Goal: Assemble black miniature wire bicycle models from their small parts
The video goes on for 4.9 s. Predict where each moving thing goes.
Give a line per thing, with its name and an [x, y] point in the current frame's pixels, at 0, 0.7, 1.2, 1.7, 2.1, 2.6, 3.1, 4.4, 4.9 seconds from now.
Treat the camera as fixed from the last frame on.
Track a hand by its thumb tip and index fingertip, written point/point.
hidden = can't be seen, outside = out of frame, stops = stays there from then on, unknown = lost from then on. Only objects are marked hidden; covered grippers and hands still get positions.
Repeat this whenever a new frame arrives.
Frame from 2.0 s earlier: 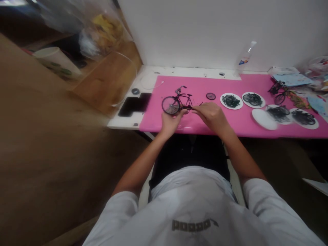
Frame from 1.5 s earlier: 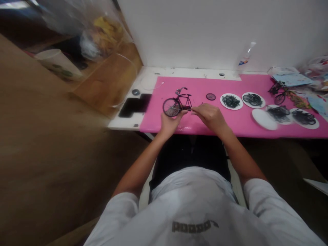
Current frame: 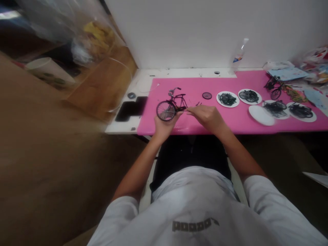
right hand: [188, 114]/[186, 111] [185, 112]/[188, 113] [185, 109]/[187, 119] [182, 114]/[183, 118] [183, 109]/[185, 118] [182, 112]/[182, 120] [183, 113]/[184, 116] [183, 110]/[181, 121] [181, 116]/[180, 117]

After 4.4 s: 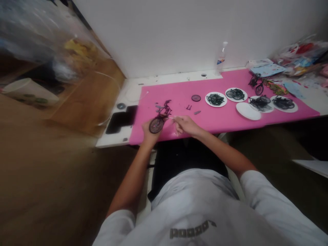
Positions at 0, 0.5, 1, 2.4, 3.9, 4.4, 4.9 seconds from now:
left hand: [168, 120]/[166, 118] [167, 120]/[164, 117] [168, 120]/[167, 117] [168, 115]/[167, 110] [172, 120]/[168, 112] stops
right hand: [172, 115]/[172, 125] [172, 120]/[171, 121] [174, 116]/[173, 124] [175, 117]/[174, 116] stops

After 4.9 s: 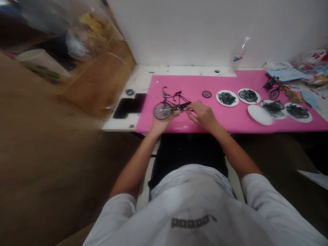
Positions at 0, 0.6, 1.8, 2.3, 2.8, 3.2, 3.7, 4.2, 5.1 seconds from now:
black miniature bicycle model with only a front wheel: [171, 107] [171, 106] [179, 104] [182, 106] [179, 103] [178, 100] [176, 99] [170, 96] [171, 104]
left hand: [183, 111]/[178, 106] [184, 111]/[178, 106] [185, 106]/[185, 105] [192, 114]/[188, 108] [190, 112]/[184, 109] [188, 109]/[183, 107] [185, 106]/[182, 105] [182, 105]/[176, 102] [186, 111]/[178, 105]
right hand: [187, 111]/[186, 111] [186, 113]/[185, 111] [193, 111]/[190, 108] [195, 114]/[193, 111] [195, 114]/[194, 111] [193, 114]/[193, 112] [196, 114]/[195, 113] [211, 103]/[206, 101] [207, 109]/[205, 109]

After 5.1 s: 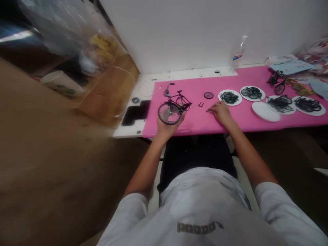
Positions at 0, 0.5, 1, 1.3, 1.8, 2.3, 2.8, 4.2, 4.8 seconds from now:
black miniature bicycle model with only a front wheel: [173, 108] [176, 109] [183, 114] [182, 114] [181, 113] [182, 111] [178, 104] [183, 104] [184, 105]
small thin screwdriver: hidden hidden hidden hidden hidden hidden [216, 108] [197, 112] [199, 112]
left hand: [188, 114]/[180, 108] [193, 116]/[185, 111] [197, 123]/[190, 117] [194, 124]/[190, 118] [194, 123]/[190, 118] [193, 121]/[189, 115] [188, 113]/[183, 110] [194, 117]/[189, 115] [194, 118]/[189, 116]
right hand: [210, 110]/[208, 110] [208, 107]/[206, 105] [192, 120]/[193, 114] [192, 122]/[192, 117] [192, 124]/[191, 118] [194, 120]/[193, 111] [218, 109]/[219, 110] [197, 112]/[197, 112] [198, 113]/[197, 113]

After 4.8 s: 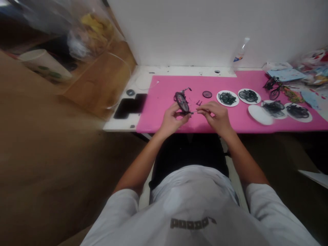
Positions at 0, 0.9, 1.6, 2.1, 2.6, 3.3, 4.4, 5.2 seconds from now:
black miniature bicycle model with only a front wheel: [182, 102] [182, 102] [189, 98] [190, 99] [189, 99] [189, 100] [188, 102] [185, 104]
left hand: [192, 116]/[187, 113] [193, 114]/[190, 108] [172, 110]/[172, 106] [145, 100]/[143, 100] [145, 102]/[142, 99] [145, 102]/[143, 102] [167, 106]/[167, 105] [194, 113]/[190, 109]
right hand: [197, 111]/[195, 111] [189, 117]/[199, 116] [197, 109]/[204, 116] [198, 109]/[205, 115] [198, 109]/[206, 115] [198, 110]/[205, 116] [196, 111]/[202, 118] [194, 116]/[196, 120]

